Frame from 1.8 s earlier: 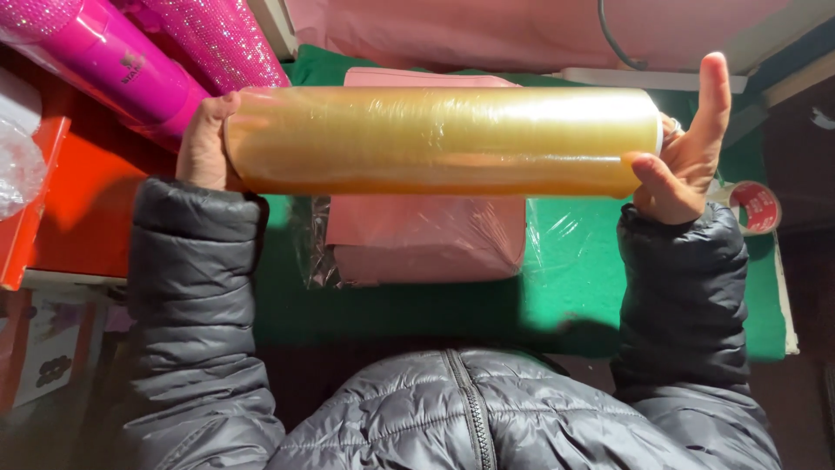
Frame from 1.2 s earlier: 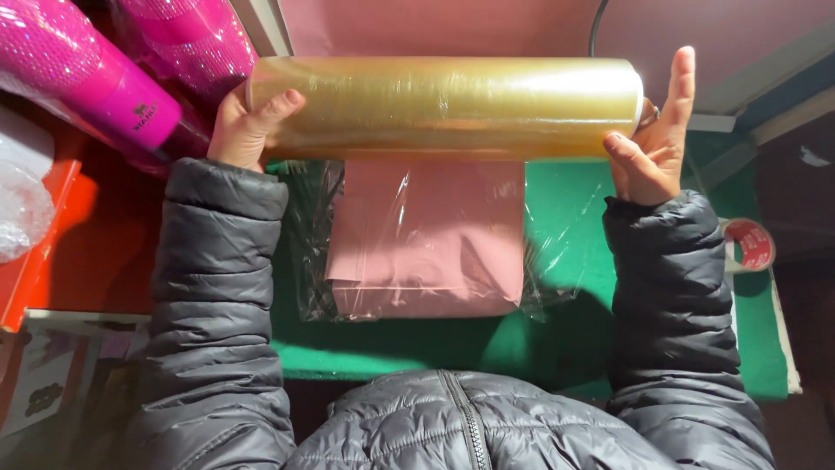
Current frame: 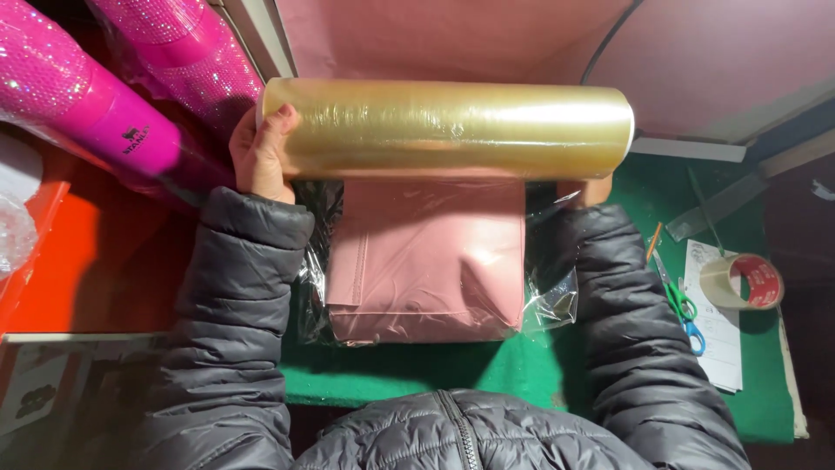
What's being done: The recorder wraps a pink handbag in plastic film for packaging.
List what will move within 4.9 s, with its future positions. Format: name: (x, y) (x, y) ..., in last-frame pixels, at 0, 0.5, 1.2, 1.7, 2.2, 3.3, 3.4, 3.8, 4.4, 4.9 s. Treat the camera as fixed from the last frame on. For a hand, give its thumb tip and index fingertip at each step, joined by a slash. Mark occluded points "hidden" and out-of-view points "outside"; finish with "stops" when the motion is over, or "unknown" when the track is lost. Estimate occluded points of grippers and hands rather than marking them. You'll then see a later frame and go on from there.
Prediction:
roll of plastic film: (449, 129) (451, 126) (460, 155) (439, 149) (455, 156) (449, 119) (449, 119) (443, 123) (438, 116) (442, 115)
pink handbag: (428, 235) (429, 232) (422, 280) (418, 255) stops
left hand: (282, 110)/(287, 104) (288, 111)/(291, 101) (286, 127)/(288, 118) (285, 127)/(285, 114) (290, 124)/(306, 118) (316, 100)/(322, 95) (316, 87)/(327, 96) (329, 102)/(322, 109) (328, 97)/(333, 102) (336, 101)/(343, 104)
right hand: (593, 144)/(585, 128) (577, 138)/(569, 126) (583, 151)/(565, 141) (690, 147)/(594, 169) (646, 154)/(615, 150) (600, 130)/(587, 122) (591, 133)/(584, 127) (577, 112)/(555, 115) (545, 141)/(547, 127) (552, 124)/(555, 121)

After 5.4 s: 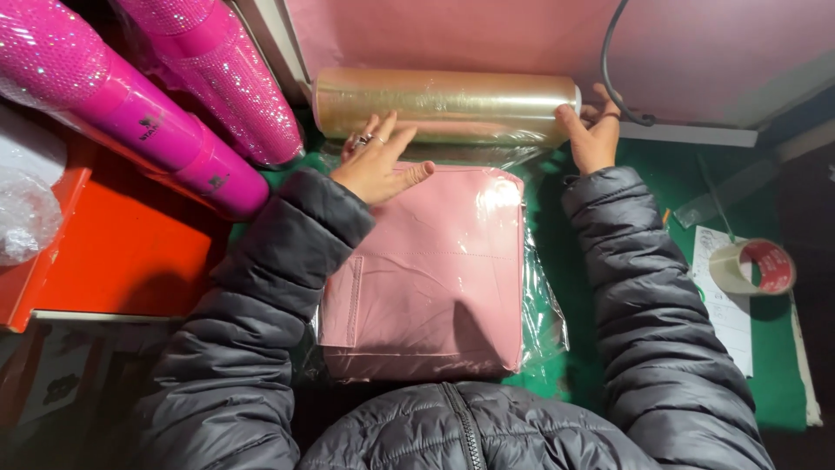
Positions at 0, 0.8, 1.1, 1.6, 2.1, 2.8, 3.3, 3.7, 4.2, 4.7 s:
roll of plastic film: (446, 107) (432, 85) stops
green-handled scissors: (681, 289) (681, 289) (677, 292) (675, 289) (691, 279) (596, 156) (594, 146) (587, 149) (608, 147) (596, 131)
left hand: (430, 172)/(415, 126) (418, 155)/(389, 114) (421, 157)/(390, 114) (440, 204)/(412, 148) (469, 264)/(474, 197) (471, 266)/(479, 205) (504, 271)/(518, 205) (589, 257)/(577, 178) (583, 254)/(550, 156) (586, 256)/(552, 160)
right hand: (564, 109)/(597, 85) (730, 252)/(731, 244) (663, 293)/(672, 278) (680, 297)/(678, 272) (675, 290)/(693, 275) (561, 153)/(575, 144) (567, 147)/(591, 132) (566, 157)/(579, 140) (603, 148)/(597, 138) (592, 140)/(587, 157)

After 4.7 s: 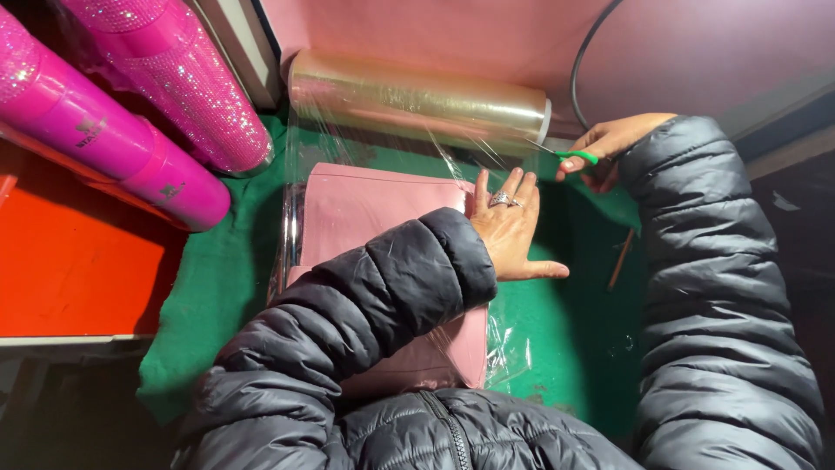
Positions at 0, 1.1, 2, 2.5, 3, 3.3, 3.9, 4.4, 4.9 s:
green-handled scissors: (568, 154) (513, 137) (410, 94) (360, 94) (316, 76) (406, 42) (586, 269) hidden hidden
clear sheet of plastic film: hidden hidden hidden hidden (408, 227) (410, 232) (410, 269) (419, 269) (421, 276)
left hand: (563, 273)/(530, 184) (566, 274)/(532, 179) (556, 238)/(519, 165) (549, 234)/(519, 160) (558, 233)/(540, 162) (556, 230)/(555, 156) (373, 159)/(335, 105) (309, 166)/(304, 201) (336, 165)/(337, 171)
right hand: (565, 167)/(561, 183) (514, 156)/(511, 150) (416, 112)/(424, 111) (364, 112)/(376, 108) (321, 103)/(328, 86) (405, 91)/(417, 34) (576, 285)/(599, 275) (561, 190)/(511, 217) (522, 178)/(522, 185)

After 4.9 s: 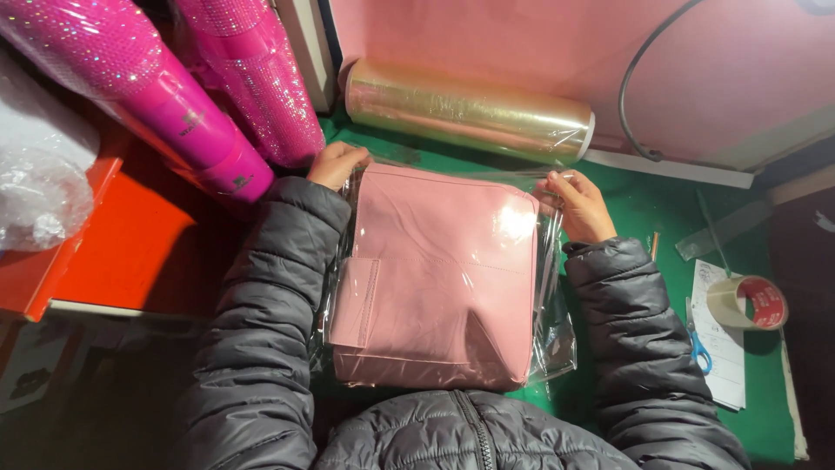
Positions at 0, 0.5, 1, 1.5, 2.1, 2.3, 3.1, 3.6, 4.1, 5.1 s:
left hand: (363, 149)/(364, 155) (362, 153)/(364, 160) (363, 156)/(358, 161) (407, 151)/(372, 96) (443, 164)/(427, 171) (422, 164)/(407, 175) (369, 167)/(372, 156) (374, 134)/(374, 137) (351, 171)/(357, 158) (361, 152)/(355, 149)
right hand: (557, 175)/(556, 182) (546, 187)/(540, 190) (551, 196)/(550, 202) (580, 165)/(576, 143) (495, 186)/(486, 175) (520, 174)/(504, 196) (505, 197)/(507, 190) (551, 156)/(531, 162) (521, 198)/(523, 187) (523, 183)/(525, 182)

